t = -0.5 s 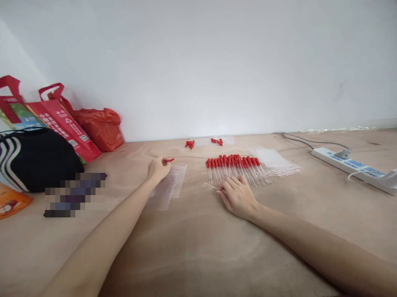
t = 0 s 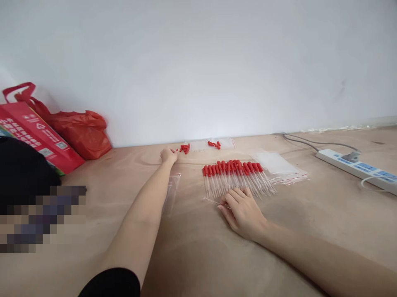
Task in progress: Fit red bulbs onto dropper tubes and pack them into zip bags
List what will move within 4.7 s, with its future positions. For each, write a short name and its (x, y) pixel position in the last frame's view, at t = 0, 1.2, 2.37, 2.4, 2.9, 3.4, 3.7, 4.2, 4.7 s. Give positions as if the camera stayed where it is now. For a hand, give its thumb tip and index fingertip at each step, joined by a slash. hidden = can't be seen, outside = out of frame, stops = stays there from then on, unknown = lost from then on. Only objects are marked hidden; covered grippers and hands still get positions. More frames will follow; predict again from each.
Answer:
red rubber bulb: hidden (184, 148) (196, 212) (196, 213) (194, 216) (194, 223) (194, 227) (194, 222) (185, 185)
clear dropper tube: (212, 201) (212, 200) (216, 198) (215, 200) (210, 212) (210, 220) (209, 223) (207, 221) (197, 198)
left hand: (177, 151)/(173, 149) (187, 151)/(184, 148) (194, 212)/(196, 213) (194, 212)/(196, 212) (195, 216)/(200, 217) (201, 223)/(202, 224) (204, 228)/(206, 228) (204, 224)/(204, 215) (190, 176)/(181, 173)
right hand: (222, 206)/(224, 209) (221, 204)/(223, 206) (225, 204)/(218, 202) (224, 205)/(218, 204) (220, 215)/(214, 214) (219, 221)/(214, 222) (215, 223)/(214, 226) (211, 220)/(211, 225) (219, 216)/(213, 207)

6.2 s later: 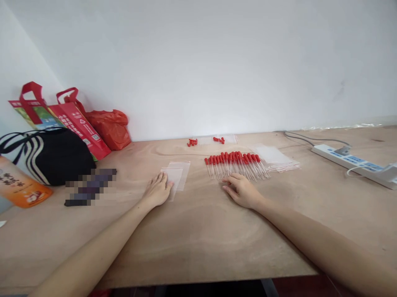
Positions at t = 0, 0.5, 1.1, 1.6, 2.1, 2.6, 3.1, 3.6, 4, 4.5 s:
clear zip bag: (169, 181) (168, 172) (212, 201) (212, 200) (212, 200) (214, 199) stops
dropper with red bulb: hidden hidden hidden hidden hidden hidden hidden hidden (237, 155) (247, 168)
left hand: (171, 182)/(166, 175) (162, 176)/(167, 173) (209, 212)/(218, 195) unknown
right hand: (226, 188)/(222, 185) (226, 187)/(222, 184) (232, 199)/(227, 197) (235, 209)/(230, 206) (234, 216)/(226, 206) (231, 232)/(215, 205) (234, 219)/(222, 206) (233, 154)/(231, 152) (232, 155)/(231, 154) (257, 160)/(260, 159)

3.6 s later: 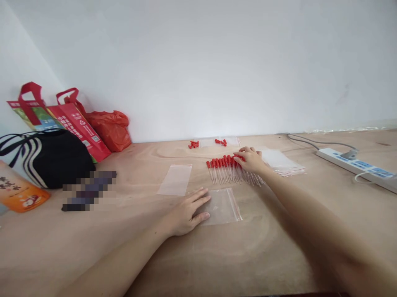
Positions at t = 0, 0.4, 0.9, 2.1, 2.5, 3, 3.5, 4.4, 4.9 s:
dropper with red bulb: hidden (240, 158) (252, 173) (227, 201) (220, 202) stops
dropper with red bulb: hidden hidden hidden hidden hidden (246, 156) (256, 164) (225, 194) (223, 198)
right hand: (236, 157)/(234, 155) (234, 158)/(234, 157) (262, 164)/(265, 164) (235, 202)/(237, 200) (242, 183)/(241, 187) (241, 155)/(244, 157) (263, 147)/(264, 148) (235, 188)/(234, 188) (234, 193)/(232, 197)

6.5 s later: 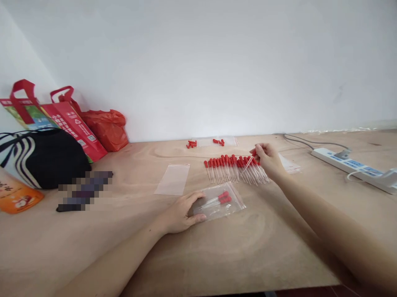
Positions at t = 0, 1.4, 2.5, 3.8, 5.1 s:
dropper with red bulb: (249, 162) (221, 194) (215, 195) stops
dropper with red bulb: hidden hidden (236, 161) (240, 189) (221, 204)
right hand: (255, 146)/(254, 150) (229, 185)/(232, 186) (234, 151)/(235, 155) (248, 177)/(251, 181) (228, 158)/(228, 158)

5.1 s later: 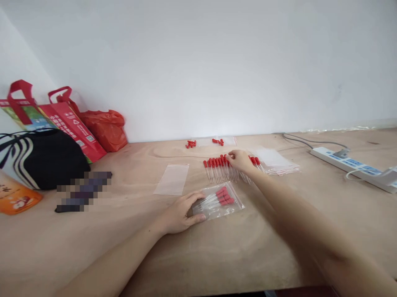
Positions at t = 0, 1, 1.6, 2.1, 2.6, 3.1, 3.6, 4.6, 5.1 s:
clear zip bag: (216, 202) (217, 202) (217, 202) (217, 202) (216, 202) (211, 208) (192, 213) (143, 179) (143, 179)
clear zip bag: (172, 179) (172, 179) (172, 179) (172, 179) (172, 179) (172, 179) (172, 179) (176, 179) (196, 207)
dropper with red bulb: (218, 201) (219, 202) (218, 200) (219, 200) (218, 201) (214, 206) (198, 208) (147, 176) (147, 176)
dropper with red bulb: (216, 198) (217, 198) (215, 196) (217, 197) (216, 198) (212, 203) (194, 205) (144, 176) (144, 176)
dropper with red bulb: (215, 195) (215, 196) (214, 194) (215, 194) (215, 195) (210, 200) (191, 202) (141, 176) (141, 176)
dropper with red bulb: (221, 204) (222, 204) (220, 201) (221, 203) (220, 204) (216, 209) (200, 210) (149, 176) (149, 176)
dropper with red bulb: (230, 162) (246, 186) (238, 195) (226, 203) (222, 207) (218, 211) (203, 213) (152, 176) (152, 176)
left hand: (205, 217)/(207, 199) (205, 217)/(208, 198) (206, 218)/(207, 195) (207, 217)/(207, 197) (206, 217)/(208, 197) (205, 205)/(204, 191) (204, 202)/(197, 193) (177, 176)/(173, 167) (191, 225)/(204, 205)
right hand: (228, 157)/(228, 158) (252, 169)/(254, 176) (245, 185)/(248, 188) (236, 196)/(236, 202) (232, 197)/(239, 202) (227, 197)/(233, 200) (214, 199)/(215, 188) (221, 195)/(220, 190) (230, 168)/(228, 167)

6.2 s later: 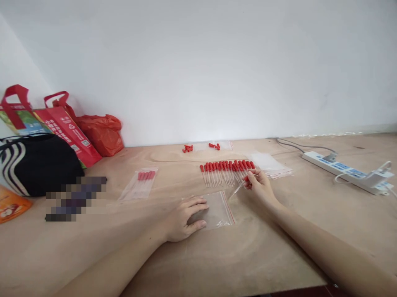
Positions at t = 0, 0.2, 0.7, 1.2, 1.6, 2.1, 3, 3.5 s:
dropper with red bulb: (240, 186) (238, 190) (222, 194) (223, 194) (217, 202) (219, 200) (212, 203) (213, 203)
left hand: (204, 223)/(210, 208) (205, 225)/(209, 207) (200, 224)/(205, 201) (201, 224)/(209, 204) (201, 224)/(211, 202) (198, 220)/(201, 192) (197, 222)/(203, 205) (197, 222)/(203, 205)
right hand: (247, 171)/(248, 172) (244, 174)/(245, 175) (232, 189)/(235, 188) (232, 190)/(235, 189) (225, 202)/(228, 198) (230, 200)/(231, 194) (234, 168)/(232, 169) (231, 159)/(231, 160)

